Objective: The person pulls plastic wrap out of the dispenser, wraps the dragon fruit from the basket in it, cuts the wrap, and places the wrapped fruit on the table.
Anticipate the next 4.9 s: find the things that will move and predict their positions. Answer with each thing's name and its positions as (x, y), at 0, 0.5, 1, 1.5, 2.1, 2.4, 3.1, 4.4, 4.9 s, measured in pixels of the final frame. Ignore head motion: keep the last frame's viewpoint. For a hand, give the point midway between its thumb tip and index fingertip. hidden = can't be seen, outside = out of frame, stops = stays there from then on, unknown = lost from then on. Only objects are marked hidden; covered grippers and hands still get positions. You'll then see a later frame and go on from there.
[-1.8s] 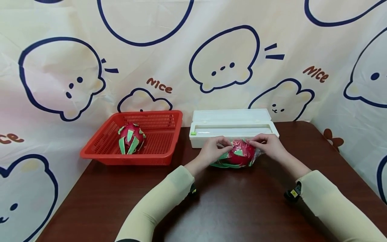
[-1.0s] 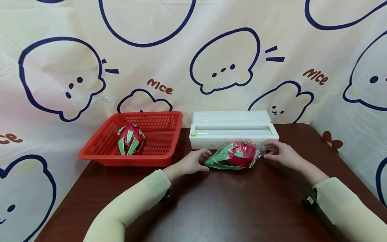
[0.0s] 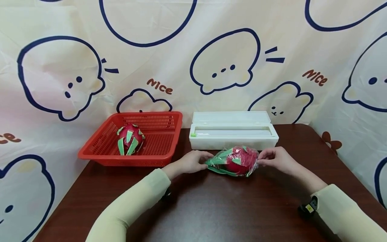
left hand: (208, 161) (226, 153) (228, 154) (229, 151) (231, 152) (228, 150) (222, 149) (225, 159) (207, 162)
right hand: (254, 161) (249, 150) (246, 151) (243, 149) (244, 149) (247, 144) (244, 149) (250, 158) (248, 152)

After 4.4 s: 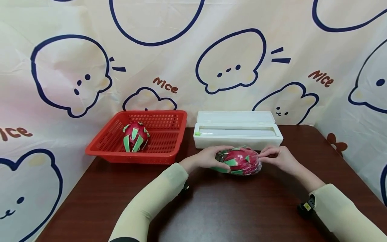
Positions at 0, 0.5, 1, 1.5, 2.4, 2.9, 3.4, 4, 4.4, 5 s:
plastic-wrapped dragon fruit: (238, 161) (236, 161) (235, 161) (233, 161) (237, 159) (262, 156) (288, 159) (312, 155) (321, 155) (320, 150)
left hand: (229, 158) (211, 161) (208, 164) (208, 163) (197, 162) (206, 161) (219, 156) (230, 152) (237, 155) (245, 155)
right hand: (254, 158) (252, 152) (236, 158) (234, 160) (240, 158) (265, 156) (292, 158) (315, 156) (324, 155) (321, 148)

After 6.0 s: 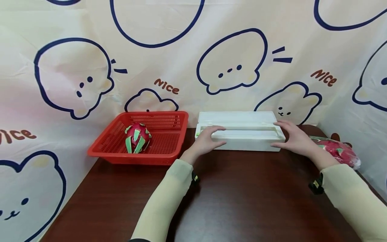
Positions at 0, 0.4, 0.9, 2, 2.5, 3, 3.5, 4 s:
clear plastic wrap sheet: hidden hidden hidden (239, 130) (240, 128) (242, 124) (242, 120) (242, 115)
left hand: (222, 136) (215, 132) (212, 132) (207, 128) (209, 124) (210, 117) (208, 107) (208, 98)
right hand: (269, 134) (260, 135) (262, 133) (263, 127) (265, 123) (267, 115) (270, 105) (274, 96)

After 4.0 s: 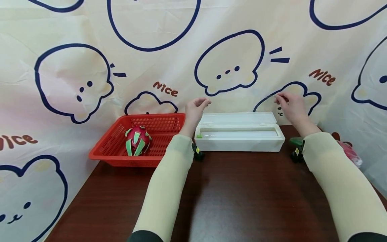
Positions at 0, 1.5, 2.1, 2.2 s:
clear plastic wrap sheet: (241, 116) (243, 99) (246, 91) (246, 90)
left hand: (206, 100) (203, 68) (203, 53) (202, 51)
right hand: (272, 97) (285, 62) (295, 44) (296, 41)

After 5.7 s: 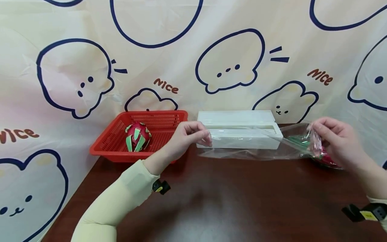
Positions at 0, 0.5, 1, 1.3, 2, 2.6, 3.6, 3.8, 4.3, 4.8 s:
clear plastic wrap sheet: (255, 142) (249, 172) (247, 180) (248, 184) (250, 190) (246, 189) stops
left hand: (205, 136) (208, 181) (210, 212) (211, 223) (209, 221) (213, 181) (201, 181) (200, 178) (188, 165) (159, 140)
right hand: (306, 129) (286, 178) (281, 200) (284, 208) (299, 216) (262, 175) (267, 185) stops

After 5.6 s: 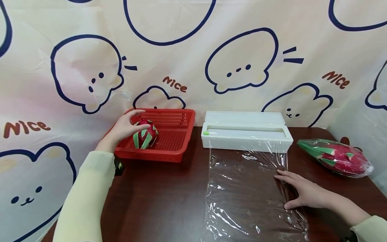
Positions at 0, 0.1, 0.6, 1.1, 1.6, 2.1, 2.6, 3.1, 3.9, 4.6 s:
unwrapped dragon fruit: (145, 134) (145, 134) (146, 134) (148, 134) (149, 134) (161, 133) (162, 134) (161, 134) (169, 136) (170, 135)
left hand: (143, 117) (143, 119) (141, 124) (142, 127) (143, 127) (155, 128) (162, 128) (161, 130) (168, 132) (169, 130)

